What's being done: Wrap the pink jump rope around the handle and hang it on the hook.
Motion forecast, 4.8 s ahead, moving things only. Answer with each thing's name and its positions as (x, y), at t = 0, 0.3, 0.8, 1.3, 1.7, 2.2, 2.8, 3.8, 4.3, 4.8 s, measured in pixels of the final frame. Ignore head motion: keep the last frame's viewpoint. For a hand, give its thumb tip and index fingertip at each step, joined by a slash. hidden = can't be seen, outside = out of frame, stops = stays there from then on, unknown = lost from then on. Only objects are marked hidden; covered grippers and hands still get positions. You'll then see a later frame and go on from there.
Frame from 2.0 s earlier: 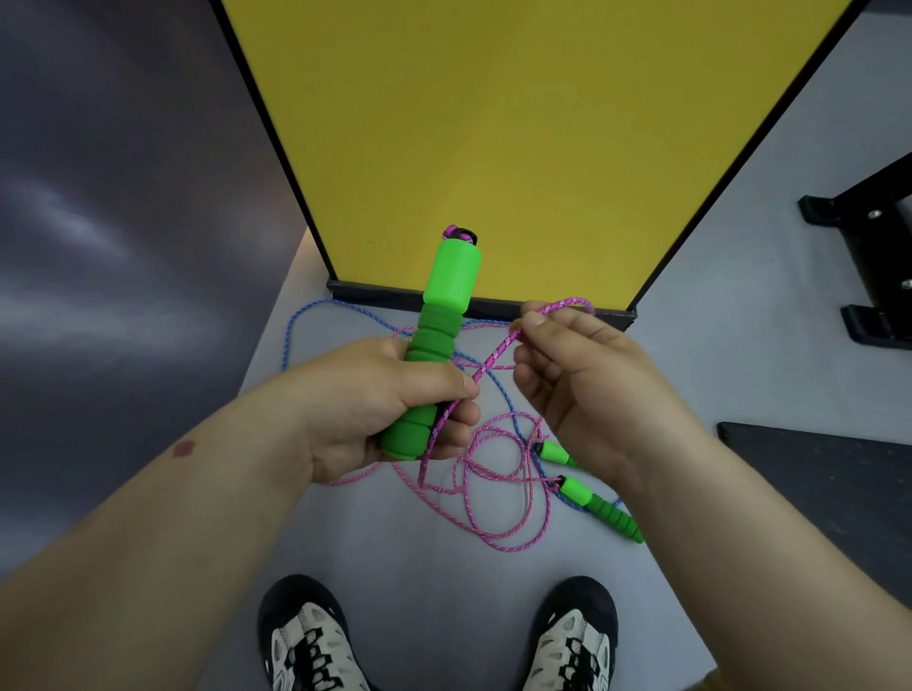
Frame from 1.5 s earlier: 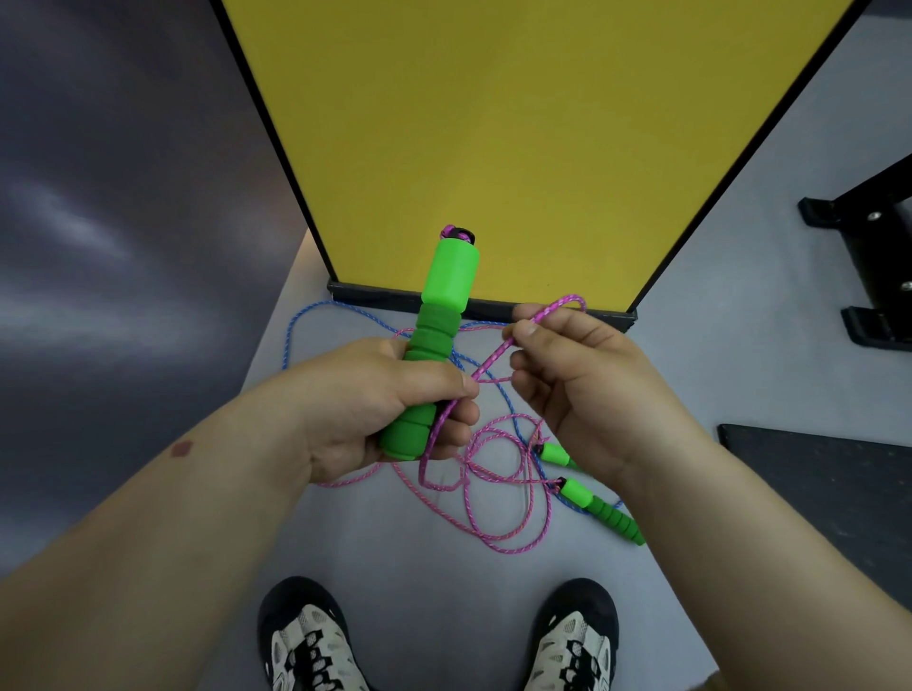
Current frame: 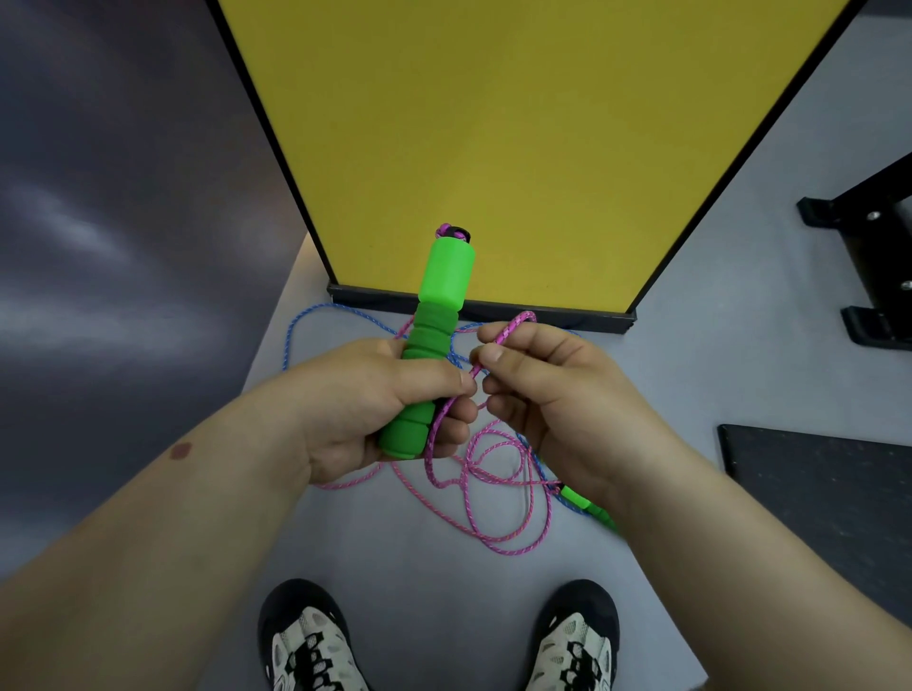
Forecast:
right hand: (481, 355)/(473, 339) (536, 314)/(536, 305) (472, 363)/(466, 346) (536, 317)/(538, 317) (475, 360)/(468, 346) (524, 319)/(524, 327) (542, 308)/(542, 303) (536, 310)/(535, 304) (519, 320)/(520, 317) (480, 353)/(472, 342)

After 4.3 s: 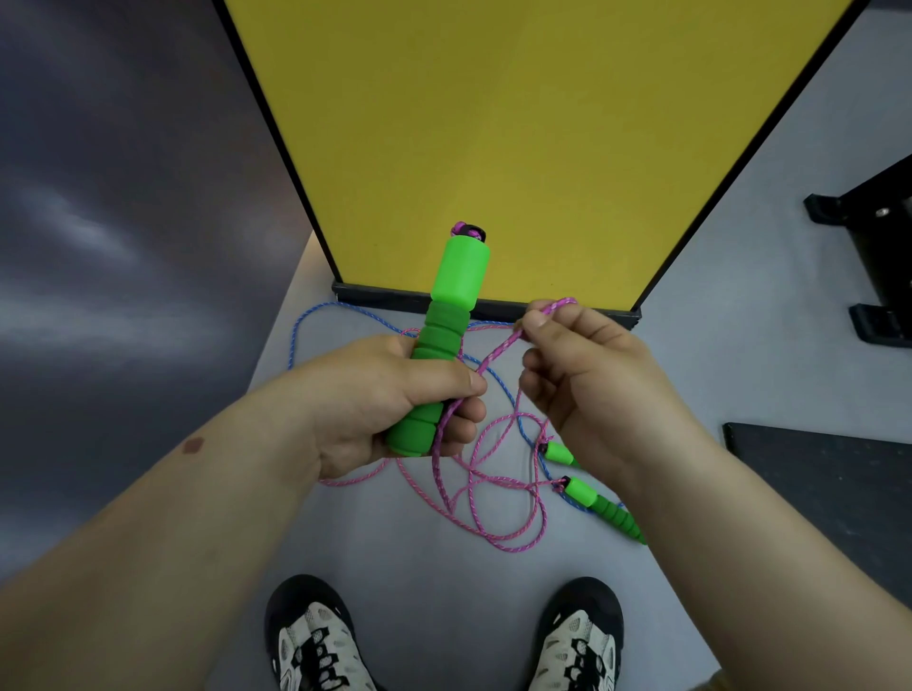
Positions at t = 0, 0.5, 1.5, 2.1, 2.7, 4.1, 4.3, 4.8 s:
right hand: (523, 317)/(524, 314) (484, 349)/(476, 339) (505, 329)/(498, 326) (480, 355)/(471, 341) (510, 323)/(507, 317) (539, 308)/(540, 302) (489, 346)/(485, 335) (550, 305)/(556, 300)

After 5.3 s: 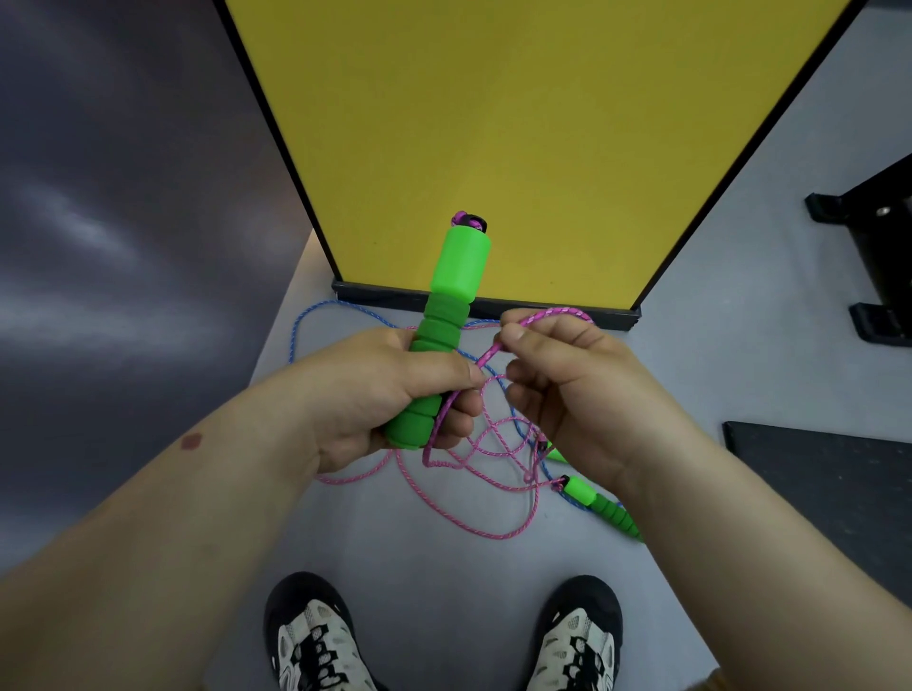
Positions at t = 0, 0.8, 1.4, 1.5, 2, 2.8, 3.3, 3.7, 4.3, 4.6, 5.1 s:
right hand: (499, 332)/(497, 322) (496, 337)/(492, 328) (486, 340)/(471, 343) (482, 343)/(466, 349) (541, 302)/(540, 310) (531, 301)/(533, 309) (536, 305)/(534, 304) (489, 336)/(483, 336) (529, 307)/(527, 313) (491, 337)/(486, 333) (513, 315)/(509, 314)

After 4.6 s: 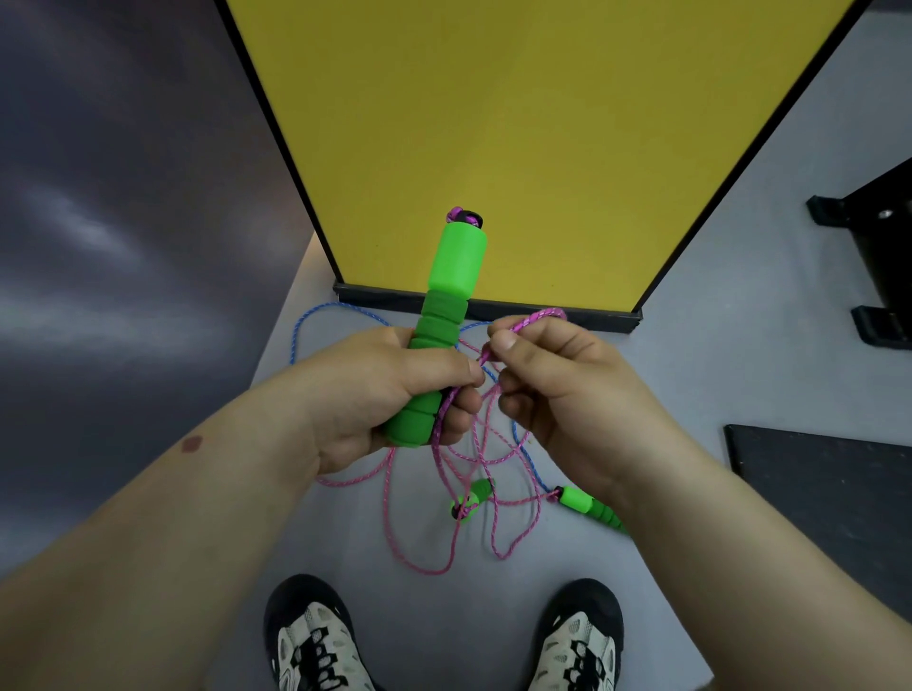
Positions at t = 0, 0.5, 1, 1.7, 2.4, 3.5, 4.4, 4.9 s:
pink jump rope with green handles: (440, 319) (446, 320) (444, 321) (443, 325) (444, 331) (441, 341) (445, 351) (445, 356)
left hand: (485, 372)/(483, 379) (485, 375)/(483, 383) (484, 376)/(480, 385) (485, 379)/(482, 387) (487, 385)/(483, 394) (478, 396)/(481, 378) stops
right hand: (492, 340)/(486, 336) (513, 318)/(509, 317) (561, 291)/(561, 293) (562, 289)/(560, 290) (567, 286)/(565, 287) (553, 296)/(551, 297) (474, 370)/(478, 335) (472, 368)/(475, 381)

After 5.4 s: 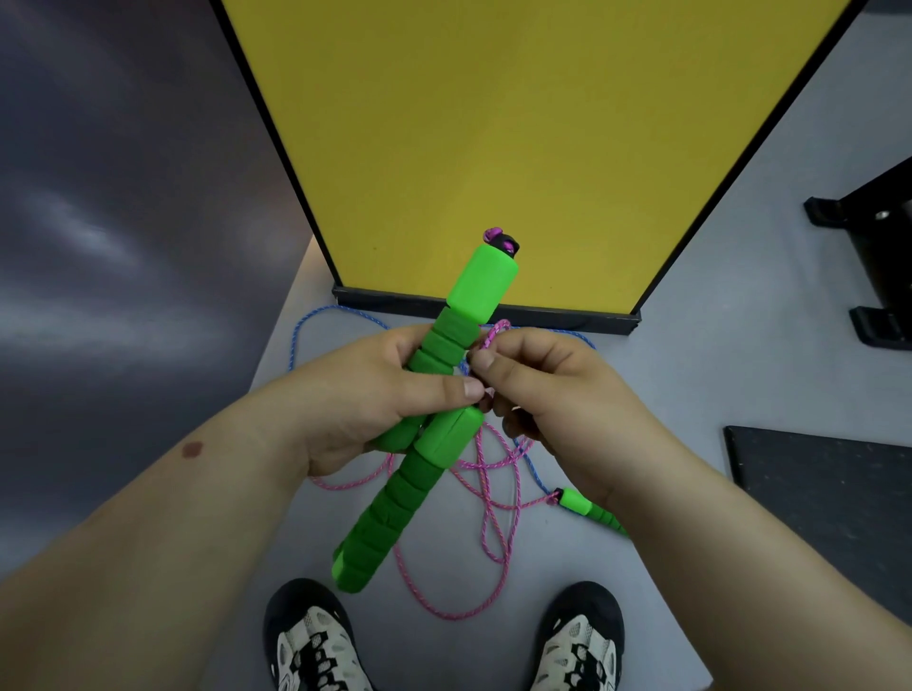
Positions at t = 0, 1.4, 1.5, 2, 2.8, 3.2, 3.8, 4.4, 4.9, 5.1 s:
pink jump rope with green handles: (442, 356) (472, 356) (470, 357) (469, 372) (471, 370) (474, 366) (467, 351) (445, 338) (473, 350) (472, 337)
left hand: (488, 398)/(494, 359) (396, 380)/(433, 319) (395, 379)/(428, 312) (424, 392)/(429, 344) (396, 387)/(434, 331) (400, 382)/(428, 327) (395, 378)/(411, 335) (361, 362)/(395, 316) (410, 362)/(433, 321) (409, 358)/(426, 320)
right hand: (480, 360)/(473, 380) (499, 322)/(502, 284) (497, 328)/(494, 289) (496, 347)/(482, 318) (505, 321)/(488, 322) (517, 303)/(503, 326) (529, 347)/(509, 350) (489, 372)/(540, 386) (497, 268)/(507, 289) (501, 323)/(497, 339)

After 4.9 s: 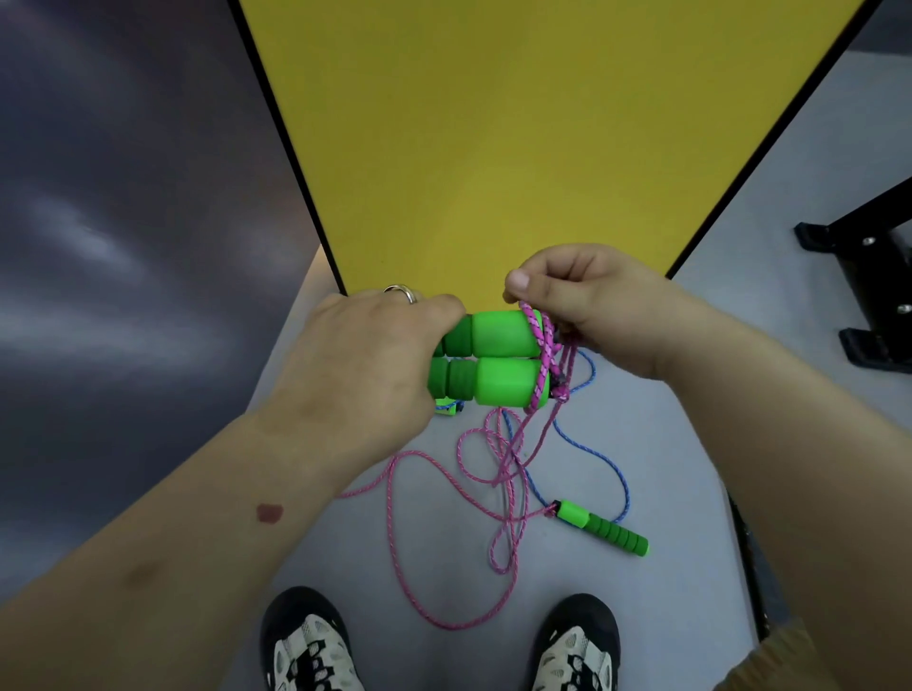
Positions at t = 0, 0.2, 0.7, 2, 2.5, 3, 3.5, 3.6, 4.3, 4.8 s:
pink jump rope with green handles: (482, 359) (481, 347) (450, 329) (469, 337) (474, 356) (509, 364) (474, 326) (470, 326) (505, 362) (487, 343)
left hand: (422, 369)/(444, 331) (421, 366)/(439, 330) (380, 355)/(396, 323) (394, 363)/(414, 325) (390, 366)/(427, 328) (432, 369)/(455, 339) (429, 365)/(419, 308) (406, 359)/(410, 310) (415, 365)/(445, 337) (398, 357)/(421, 330)
right hand: (506, 283)/(516, 303) (507, 335)/(505, 349) (480, 387)/(522, 416) (496, 372)/(492, 412) (498, 358)/(501, 374) (476, 273)/(523, 309) (483, 374)/(491, 429) (477, 374)/(491, 436) (484, 300)/(502, 294) (533, 376)/(523, 378)

